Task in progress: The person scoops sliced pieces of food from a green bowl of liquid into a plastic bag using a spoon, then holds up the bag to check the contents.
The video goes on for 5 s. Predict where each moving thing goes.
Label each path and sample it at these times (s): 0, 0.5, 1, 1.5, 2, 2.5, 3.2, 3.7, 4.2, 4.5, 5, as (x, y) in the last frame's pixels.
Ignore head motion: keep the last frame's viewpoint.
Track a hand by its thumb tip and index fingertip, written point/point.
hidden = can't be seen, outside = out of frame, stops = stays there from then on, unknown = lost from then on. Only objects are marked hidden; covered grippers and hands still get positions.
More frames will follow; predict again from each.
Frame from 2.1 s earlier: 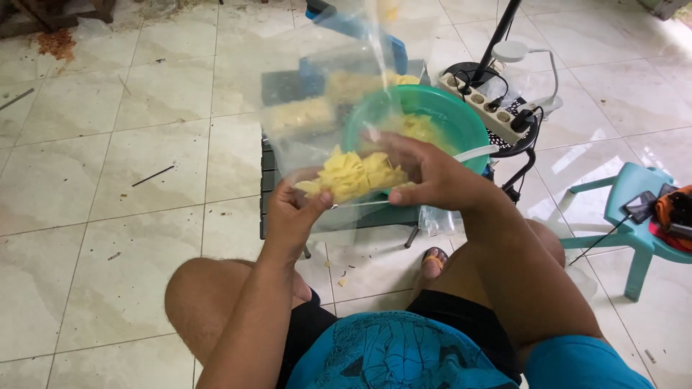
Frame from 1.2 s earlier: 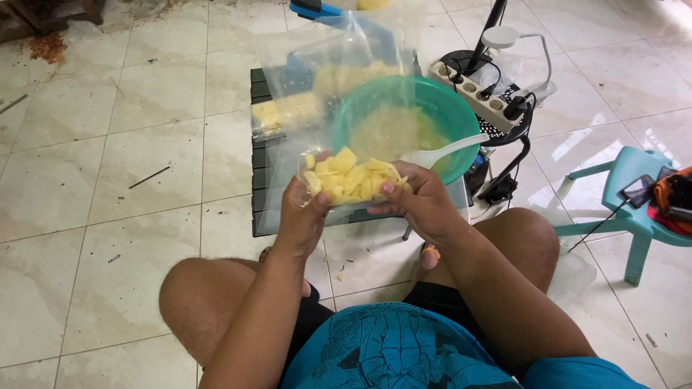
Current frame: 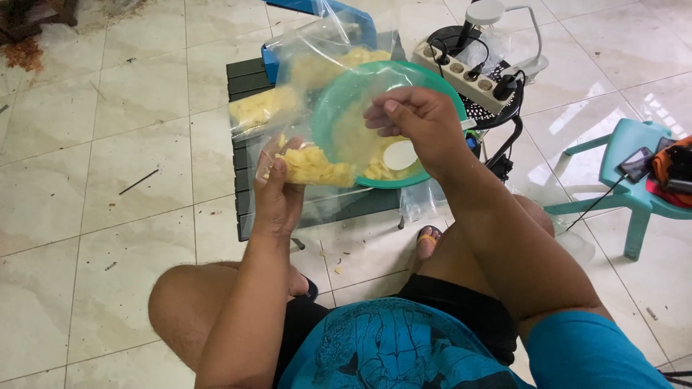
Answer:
clear plastic bag of yellow slices: (327, 135) (254, 118) (235, 57) (243, 74) (248, 91) (255, 151) (250, 149) (282, 142) (291, 136) (291, 134) (303, 133)
white plastic spoon: (414, 148) (414, 148) (414, 148) (414, 148) (414, 148) (414, 148) (414, 148) (414, 148) (414, 148) (400, 137) (415, 109)
left hand: (279, 159)/(282, 138) (264, 167)/(256, 154) (235, 100)/(224, 86) (242, 122)/(236, 109) (245, 132)/(237, 117) (246, 161)/(238, 146) (229, 154)/(236, 147) (264, 175)/(260, 163) (271, 158)/(267, 151) (278, 163)/(272, 156) (286, 170)/(288, 167)
right hand: (388, 103)/(378, 100) (249, 60)/(244, 57) (269, 86)/(278, 81) (268, 105)/(273, 101) (279, 110)/(275, 106) (279, 110)/(270, 108) (265, 107)/(254, 97) (291, 104)/(288, 108) (309, 98)/(299, 90) (412, 106)/(409, 102) (452, 106)/(454, 109)

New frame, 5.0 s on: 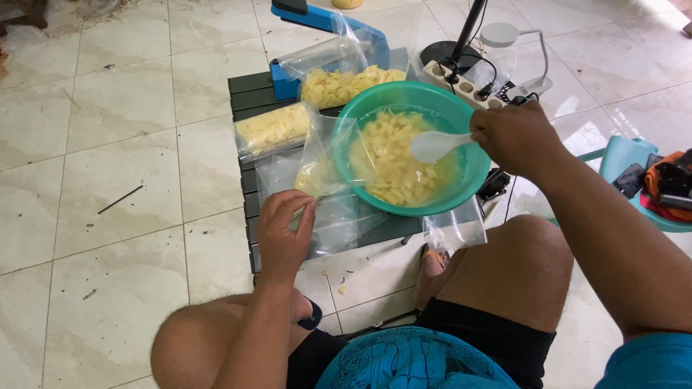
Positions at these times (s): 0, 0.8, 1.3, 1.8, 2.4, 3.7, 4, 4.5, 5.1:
white plastic spoon: (449, 142) (431, 130) (398, 156) (399, 172) (401, 164) (414, 183) stops
right hand: (477, 134)/(477, 137) (453, 120)/(451, 128) (409, 151)/(408, 151) (413, 164)/(410, 166) (425, 153)/(419, 160) (436, 176)/(430, 174) stops

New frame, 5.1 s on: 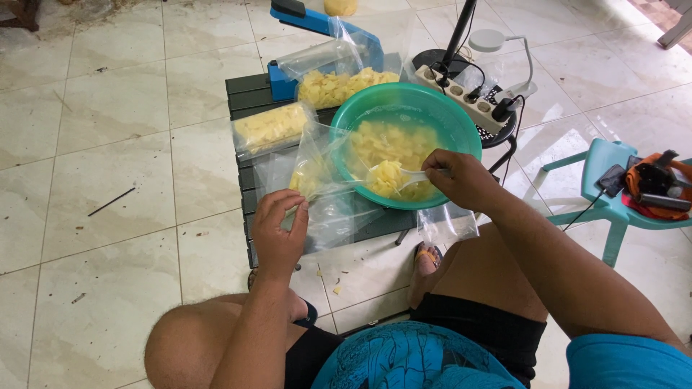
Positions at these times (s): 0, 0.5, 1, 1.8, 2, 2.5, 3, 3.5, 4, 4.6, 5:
white plastic spoon: (411, 175) (411, 175) (412, 169) (389, 137) (375, 143) (333, 146) (346, 130) (423, 110) (409, 164) (394, 164) (403, 174)
right hand: (430, 172)/(424, 171) (430, 172)/(424, 173) (433, 166)/(428, 168) (416, 127)/(408, 127) (391, 133)/(391, 132) (347, 146)/(356, 147) (362, 131)/(376, 133) (455, 106)/(447, 106) (424, 161)/(423, 164) (416, 161)/(411, 160) (426, 169)/(422, 170)

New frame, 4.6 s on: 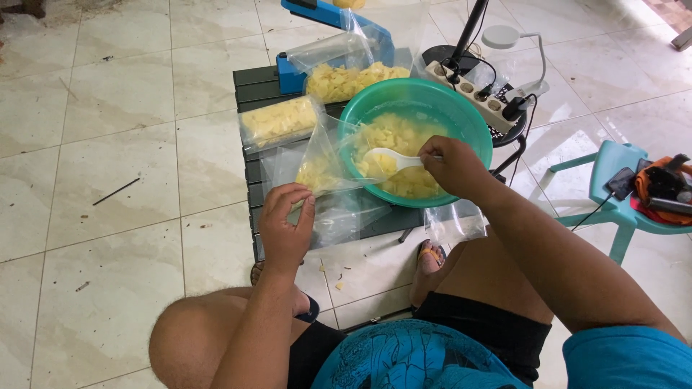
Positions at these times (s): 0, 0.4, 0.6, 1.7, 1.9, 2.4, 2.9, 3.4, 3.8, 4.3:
clear plastic bag of yellow slices: (325, 162) (325, 161) (326, 162) (327, 163) (327, 162) (325, 162) (322, 163) (321, 165) (322, 162) (308, 162)
white plastic spoon: (403, 161) (412, 171) (413, 178) (409, 176) (403, 171) (422, 143) (390, 138) (347, 141) (393, 125) (440, 159)
left hand: (310, 196)/(311, 195) (310, 196)/(311, 195) (310, 196)/(312, 195) (310, 196)/(312, 195) (310, 196)/(312, 195) (310, 195)/(311, 195) (310, 197)/(311, 197) (310, 195)/(311, 196) (307, 196)/(309, 195) (267, 171)/(273, 170)
right hand: (426, 159)/(421, 157) (436, 167)/(432, 168) (435, 179)/(430, 179) (432, 172)/(427, 173) (427, 168)/(422, 168) (450, 142)/(443, 141) (414, 135)/(411, 134) (371, 149)/(374, 147) (421, 126)/(414, 121) (446, 154)/(442, 149)

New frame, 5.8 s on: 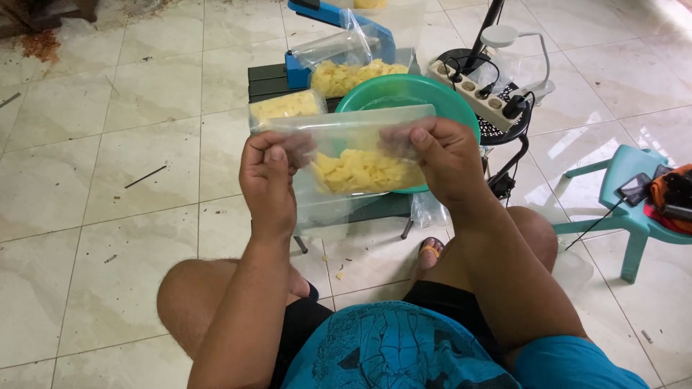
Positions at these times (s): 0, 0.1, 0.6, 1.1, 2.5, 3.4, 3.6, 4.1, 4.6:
clear plastic bag of yellow slices: (355, 155) (355, 155) (352, 156) (350, 181) (284, 47) (361, 123) (353, 120) (344, 101) (343, 99)
left hand: (275, 147)/(281, 137) (304, 176)/(302, 138) (351, 202)/(330, 141) (355, 191)/(341, 173) (262, 103)/(258, 80) (357, 153)/(332, 125) (349, 143)/(320, 116) (344, 123)/(317, 102) (347, 120)/(314, 100)
right hand: (412, 124)/(398, 134) (416, 120)/(400, 129) (374, 187)/(370, 158) (353, 194)/(352, 165) (316, 61)/(307, 64) (424, 88)/(422, 91) (425, 85)/(422, 90) (426, 91)/(430, 90) (421, 97)/(431, 95)

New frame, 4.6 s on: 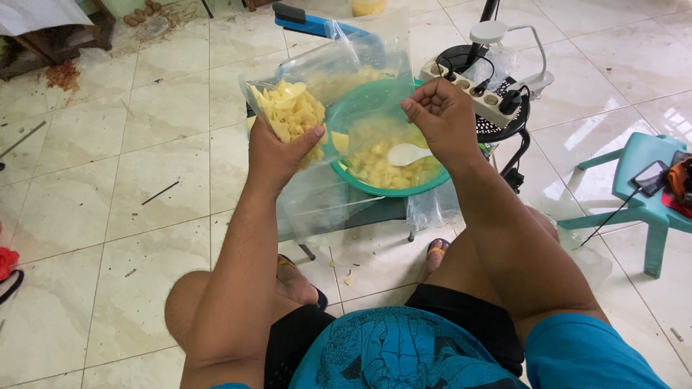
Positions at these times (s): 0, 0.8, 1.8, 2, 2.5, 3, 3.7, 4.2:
clear plastic bag of yellow slices: (324, 108) (322, 109) (323, 102) (324, 100) (324, 94) (321, 90) (309, 84) (311, 75)
left hand: (327, 128)/(296, 111) (325, 128)/(293, 104) (317, 120)/(291, 94) (318, 116)/(291, 91) (320, 109)/(293, 88) (315, 101)/(295, 78) (298, 92)/(282, 72) (302, 84)/(285, 63)
right hand: (403, 101)/(412, 98) (400, 115)/(395, 115) (397, 135)/(399, 131) (400, 133)/(408, 120) (360, 149)/(354, 145) (362, 266)/(356, 266) (482, 81)/(479, 90) (424, 84)/(424, 91)

